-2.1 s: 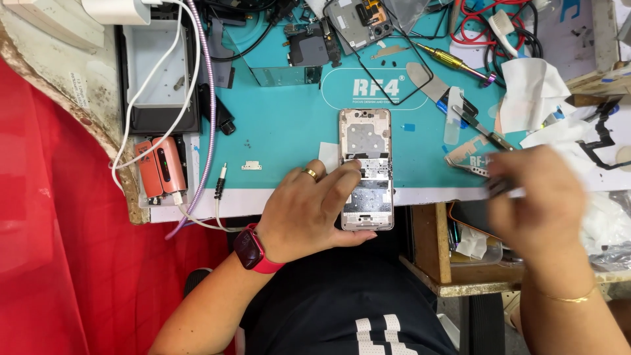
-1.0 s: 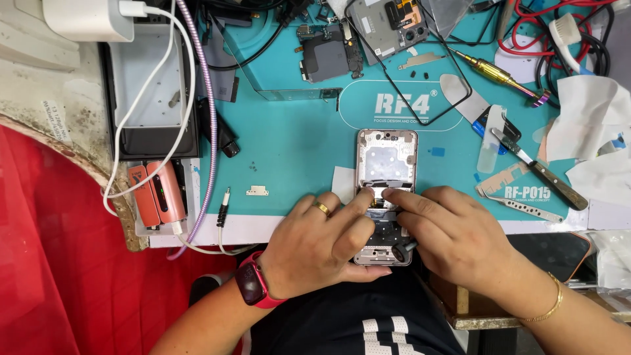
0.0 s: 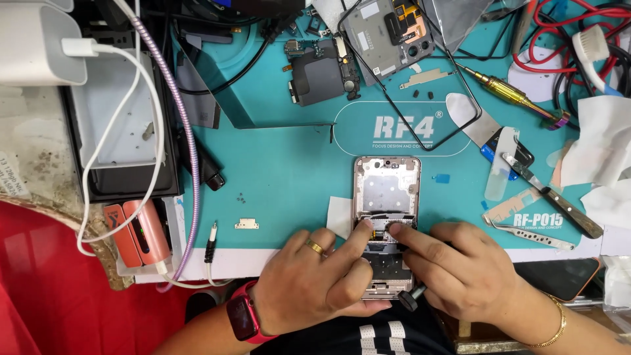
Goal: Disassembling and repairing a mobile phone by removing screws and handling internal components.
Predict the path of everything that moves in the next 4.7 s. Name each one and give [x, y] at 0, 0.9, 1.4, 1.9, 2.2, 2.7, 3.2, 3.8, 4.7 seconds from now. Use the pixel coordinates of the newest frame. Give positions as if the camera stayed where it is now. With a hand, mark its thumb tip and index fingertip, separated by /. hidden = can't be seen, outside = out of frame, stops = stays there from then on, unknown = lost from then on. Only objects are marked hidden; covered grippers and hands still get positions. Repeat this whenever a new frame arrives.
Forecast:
disassembled flip phone: [385, 227] [388, 237] [369, 268] [380, 289] [381, 289] [375, 260] [386, 255] [388, 250] [388, 251]
dark gray precision screwdriver: [413, 296] [519, 301] [331, 264] [253, 225] [253, 233] [384, 231] [473, 244] [464, 245] [466, 250]
left hand: [397, 308]/[355, 273] [398, 317]/[368, 264] [383, 312]/[373, 261] [373, 293]/[365, 269] [372, 291]/[373, 261] [347, 273]/[367, 261] [391, 276]/[380, 252] [382, 256]/[381, 251] [376, 254]/[379, 253]
right hand: [428, 272]/[412, 257] [494, 286]/[478, 254] [329, 277]/[328, 245] [253, 226]/[253, 224] [253, 235]/[256, 231] [395, 230]/[416, 210] [495, 245]/[507, 229] [482, 248]/[493, 231] [485, 253]/[497, 240]

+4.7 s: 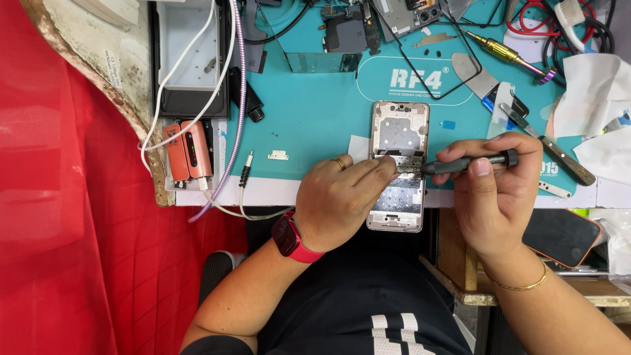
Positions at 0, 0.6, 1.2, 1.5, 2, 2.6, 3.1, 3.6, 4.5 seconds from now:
dark gray precision screwdriver: [466, 164] [480, 163] [444, 162] [427, 148] [431, 149] [431, 150] [412, 163] [459, 165] [460, 162]
left hand: [388, 169]/[391, 169] [391, 170]/[391, 165] [385, 170]/[392, 166] [386, 168]/[389, 162] stops
right hand: [482, 161]/[493, 152] [490, 167]/[512, 147] [446, 166]/[436, 145] [422, 152]/[420, 128] [435, 155]/[427, 134] [406, 159]/[442, 135] [409, 166]/[421, 168] [437, 171]/[487, 158] [440, 168]/[489, 154]

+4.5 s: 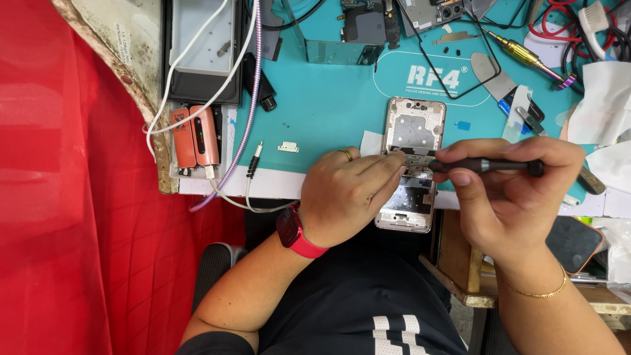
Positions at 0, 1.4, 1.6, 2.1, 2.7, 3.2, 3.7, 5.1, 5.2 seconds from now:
disassembled flip phone: [411, 164] [403, 164] [403, 165] [402, 164] [400, 165] [401, 165] [401, 165] [378, 243] [378, 255]
dark gray precision screwdriver: [483, 166] [444, 162] [428, 162] [415, 148] [409, 154] [413, 155] [413, 158] [516, 300] [469, 285]
left hand: [399, 167]/[403, 157] [374, 151]/[382, 136] [378, 153]/[383, 141] [377, 152]/[382, 138] [377, 151]/[381, 135] [375, 152]/[377, 127] [376, 154]/[376, 126] [382, 317]/[423, 215] [388, 333]/[430, 232]
right hand: [461, 170]/[515, 159] [426, 166]/[458, 149] [420, 169]/[405, 157] [396, 158]/[427, 135] [407, 160]/[402, 142] [422, 159]/[411, 149] [406, 163]/[395, 148] [486, 288]/[470, 266] [445, 284]/[435, 266]

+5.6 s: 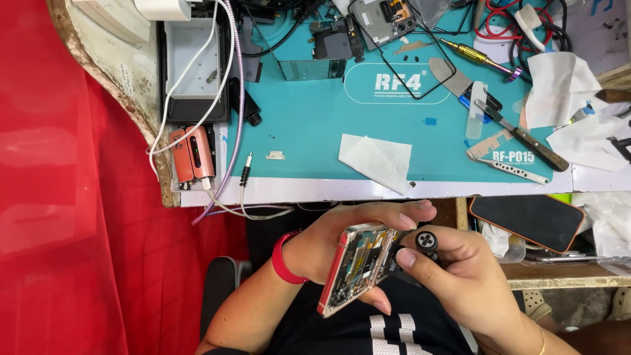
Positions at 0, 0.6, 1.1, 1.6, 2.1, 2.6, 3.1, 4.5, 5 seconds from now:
disassembled flip phone: [361, 266] [357, 240] [360, 241] [367, 229] [421, 181] [407, 190] [410, 201] [396, 165] [399, 182]
dark gray precision screwdriver: [426, 244] [405, 286] [393, 285] [430, 247] [464, 212] [443, 218] [490, 178] [410, 214] [423, 228]
left hand: [380, 313]/[408, 226] [369, 296]/[385, 201] [371, 300]/[388, 205] [386, 295]/[394, 189] [400, 225]/[394, 197] [387, 220]/[393, 201] [386, 222]/[396, 203] [377, 174]/[387, 175] [388, 192]/[391, 181]
right hand: [401, 253]/[406, 269] [390, 283]/[399, 251] [410, 268]/[395, 249] [394, 269]/[396, 241] [444, 216]/[425, 209] [417, 230]/[403, 223] [454, 185]/[463, 170] [425, 194]/[411, 198] [428, 197]/[416, 200]

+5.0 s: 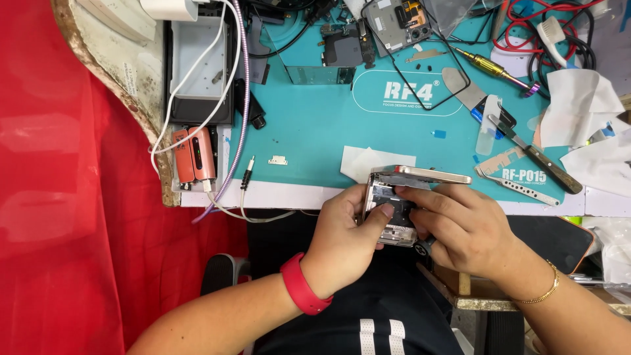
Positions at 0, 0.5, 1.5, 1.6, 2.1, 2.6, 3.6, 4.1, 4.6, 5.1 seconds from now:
disassembled flip phone: [402, 197] [380, 204] [312, 271] [313, 271] [380, 234] [386, 199] [403, 168] [391, 179] [392, 167] [398, 166]
dark gray precision screwdriver: [424, 247] [486, 228] outside outside [468, 249] [468, 239] [408, 230] [402, 222] stops
left hand: [390, 207]/[395, 195] [380, 206]/[398, 196] [361, 252]/[384, 243] [370, 245]/[390, 234] [390, 241]/[394, 219] [371, 203]/[369, 209] [384, 189]/[373, 208] [364, 164]/[369, 156] [358, 156]/[371, 152] [356, 194]/[373, 191]
right hand: [431, 216]/[419, 218] [466, 217]/[451, 206] outside/[409, 345] [389, 344]/[416, 344] [420, 252]/[439, 258] [429, 223]/[451, 244] [390, 231]/[421, 219] [388, 226]/[408, 204] [384, 226]/[412, 207] [386, 226]/[416, 210]

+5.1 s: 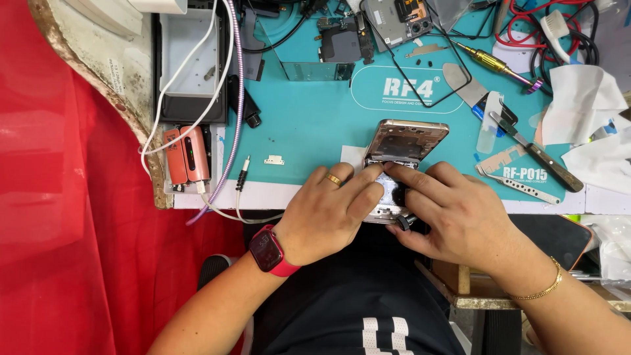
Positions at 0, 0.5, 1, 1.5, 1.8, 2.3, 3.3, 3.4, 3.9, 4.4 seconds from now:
dark gray precision screwdriver: [406, 221] [400, 220] [403, 223] [407, 220] [410, 220] [419, 218] [447, 194] [442, 192] [414, 183] [404, 183]
small silver metal bracket: [274, 160] [274, 160] [280, 164] hidden hidden hidden hidden hidden [380, 163] [379, 162]
left hand: [357, 192]/[375, 190] [376, 215]/[377, 190] [268, 164]/[272, 163] [352, 183]/[379, 166] [377, 165]/[379, 164] [377, 161]/[383, 155] [399, 220]/[389, 189] [398, 220]/[391, 187] [403, 223]/[386, 190] [396, 223]/[370, 199]
right hand: [387, 225]/[418, 209] [390, 224]/[413, 207] [386, 225]/[418, 212] [387, 227]/[420, 211] [390, 227]/[421, 210] [393, 239]/[428, 212] [429, 173]/[429, 173] [424, 169]/[426, 166] [427, 187]/[401, 164] [418, 181]/[392, 165]

